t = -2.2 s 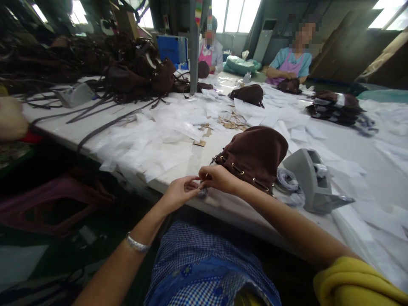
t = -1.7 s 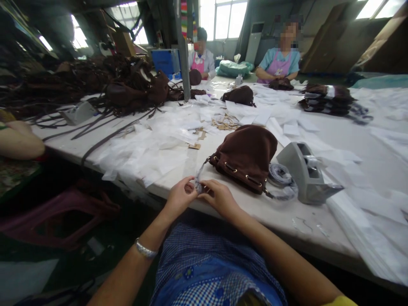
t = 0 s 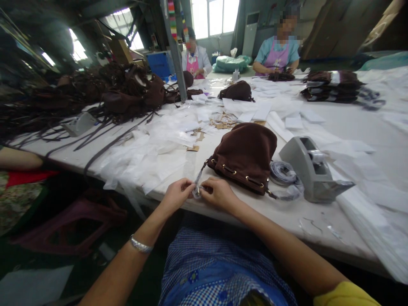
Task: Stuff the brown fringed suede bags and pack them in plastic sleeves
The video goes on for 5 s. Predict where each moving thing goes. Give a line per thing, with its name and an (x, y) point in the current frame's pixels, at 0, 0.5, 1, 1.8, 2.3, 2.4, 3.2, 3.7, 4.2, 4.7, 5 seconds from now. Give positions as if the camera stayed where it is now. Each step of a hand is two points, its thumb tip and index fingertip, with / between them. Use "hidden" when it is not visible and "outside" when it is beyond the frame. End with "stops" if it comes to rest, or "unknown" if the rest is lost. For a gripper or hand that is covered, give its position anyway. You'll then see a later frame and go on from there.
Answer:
brown fringed suede bag: (244, 156) (244, 157) (245, 156) (250, 158) (246, 161) (246, 161) (239, 163) (231, 155) (223, 158) (223, 164) (225, 167)
left hand: (198, 185)/(196, 188) (202, 187)/(199, 188) (199, 187)/(196, 188) (198, 180)/(197, 179) (199, 194)/(200, 187) (198, 193)/(197, 187) (194, 193)/(195, 191) (188, 191)/(191, 187) stops
right hand: (200, 190)/(201, 191) (201, 187)/(201, 188) (201, 185)/(203, 184) (201, 176)/(202, 186) (200, 185)/(203, 196) (201, 186)/(203, 197) (196, 190)/(201, 203) (182, 187)/(191, 196) (201, 134)/(194, 136) (202, 135)/(200, 136) (200, 133)/(199, 132)

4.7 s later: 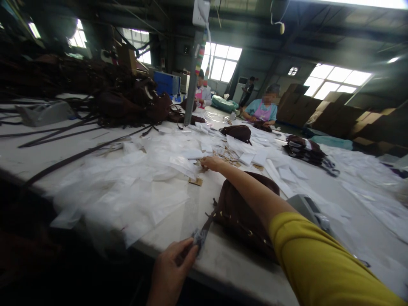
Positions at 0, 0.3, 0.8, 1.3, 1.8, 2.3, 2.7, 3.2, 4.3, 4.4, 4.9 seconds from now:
brown fringed suede bag: (242, 217) (245, 222) (263, 208) (270, 222) (270, 221) (269, 222) (268, 222) stops
small cardboard strip: (201, 163) (202, 162) (224, 213) (223, 259) (219, 259) (207, 257) (200, 241) (199, 243) (200, 247) (200, 247) (210, 261)
left hand: (196, 247)/(196, 242) (196, 247)/(195, 240) (199, 243)/(200, 239) (213, 256)/(208, 245) (214, 257)/(208, 245) (211, 259)/(203, 248) (212, 258)/(195, 241) (213, 257)/(206, 247) (218, 261)/(209, 246) (217, 261)/(208, 247) (214, 260)/(205, 241)
right hand: (208, 168)/(204, 168) (208, 166)/(206, 164) (232, 219)/(225, 214) (224, 262)/(225, 267) (225, 266)/(215, 252) (223, 264)/(215, 245) (218, 258)/(213, 236) (217, 255)/(212, 235) (220, 267)/(215, 231) (219, 265)/(216, 232) (218, 263)/(218, 233)

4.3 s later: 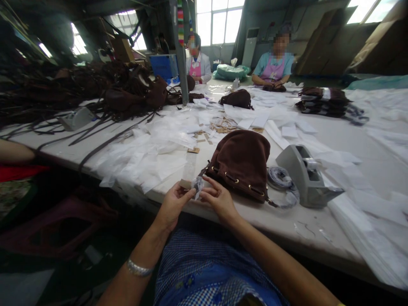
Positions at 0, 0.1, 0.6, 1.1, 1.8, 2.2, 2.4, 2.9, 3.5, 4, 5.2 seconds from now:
small cardboard strip: (186, 184) (186, 184) (195, 193) (198, 188) (196, 194) (190, 193) (189, 194) (192, 196) (192, 197) (190, 195) hidden
left hand: (196, 189)/(194, 184) (196, 190)/(193, 185) (196, 191)/(192, 183) (200, 193)/(196, 187) (198, 196)/(194, 189) (196, 197)/(197, 191) (194, 195)/(195, 193) (193, 198)/(193, 195) (196, 198)/(196, 196) (192, 197)/(193, 196) (198, 202)/(194, 184)
right hand: (199, 193)/(202, 178) (198, 193)/(202, 178) (199, 192)/(203, 178) (200, 193)/(204, 179) (199, 194)/(202, 180) (198, 193)/(203, 178) (198, 194)/(200, 182) (196, 197)/(200, 185) (198, 199)/(201, 188) (198, 198)/(200, 187) (196, 196)/(201, 182)

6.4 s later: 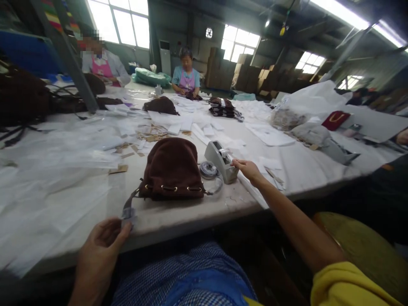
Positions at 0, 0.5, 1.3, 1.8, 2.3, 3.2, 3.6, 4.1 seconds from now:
piece of clear tape: (230, 160) (237, 164) (134, 230) (129, 226) (134, 227) stops
left hand: (132, 223)/(120, 219) (132, 222)/(120, 219) (131, 225)/(121, 220) (127, 228)/(120, 222) (129, 228)/(120, 223) (131, 232)/(128, 220) (133, 229)/(131, 218) (135, 232)/(133, 220)
right hand: (233, 160)/(233, 164) (243, 165)/(242, 167) (137, 228)/(141, 231) (130, 223)/(136, 228) (139, 224)/(139, 231) (141, 223)/(136, 226) (140, 224)/(133, 225) (141, 225)/(143, 218)

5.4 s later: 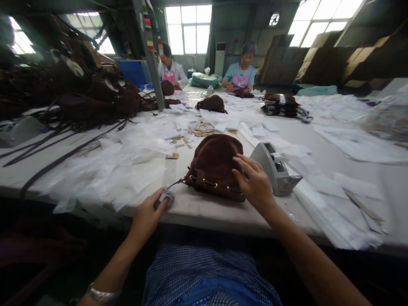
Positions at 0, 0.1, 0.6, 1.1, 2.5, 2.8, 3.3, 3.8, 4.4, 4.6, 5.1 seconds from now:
brown fringed suede bag: (215, 167) (217, 166) (208, 119) (197, 163) (199, 177) (197, 180) (198, 180) (200, 179) stops
left hand: (169, 199)/(166, 189) (166, 196)/(165, 188) (155, 150)/(155, 141) (167, 162)/(172, 158) (178, 190)/(174, 182) (173, 192)/(171, 186) (175, 187)/(173, 186) (187, 184)/(184, 167) (197, 175)/(196, 172) (194, 186)/(202, 183) (195, 178)/(195, 176)
right hand: (236, 169)/(233, 156) (231, 155)/(234, 138) (228, 93)/(226, 87) (237, 175)/(233, 162) (225, 189)/(226, 184) (225, 191)/(231, 191) (229, 190)/(228, 188) (229, 193)/(225, 187) (208, 177)/(205, 169) (208, 184)/(205, 184) (196, 224)/(195, 200)

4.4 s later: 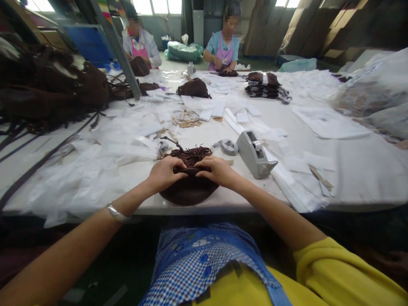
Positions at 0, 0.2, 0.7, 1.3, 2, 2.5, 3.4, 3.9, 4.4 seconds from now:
brown fringed suede bag: (189, 177) (187, 173) (189, 173) (185, 171) (185, 170) (191, 174) (189, 183) (188, 184) (192, 184)
left hand: (186, 173)/(185, 170) (185, 183)/(192, 179) (185, 175)/(185, 172) (178, 191)/(190, 180) (189, 184)/(193, 171) (192, 206)/(201, 191) (152, 190)/(156, 186) (170, 176)/(165, 174) (170, 167)/(165, 166)
right hand: (197, 174)/(194, 167) (198, 179)/(195, 179) (191, 215)/(187, 195) (183, 216)/(180, 197) (212, 176)/(212, 167) (220, 189)/(216, 176) (187, 184)/(186, 166) (184, 186)/(185, 172) (186, 185)/(186, 169)

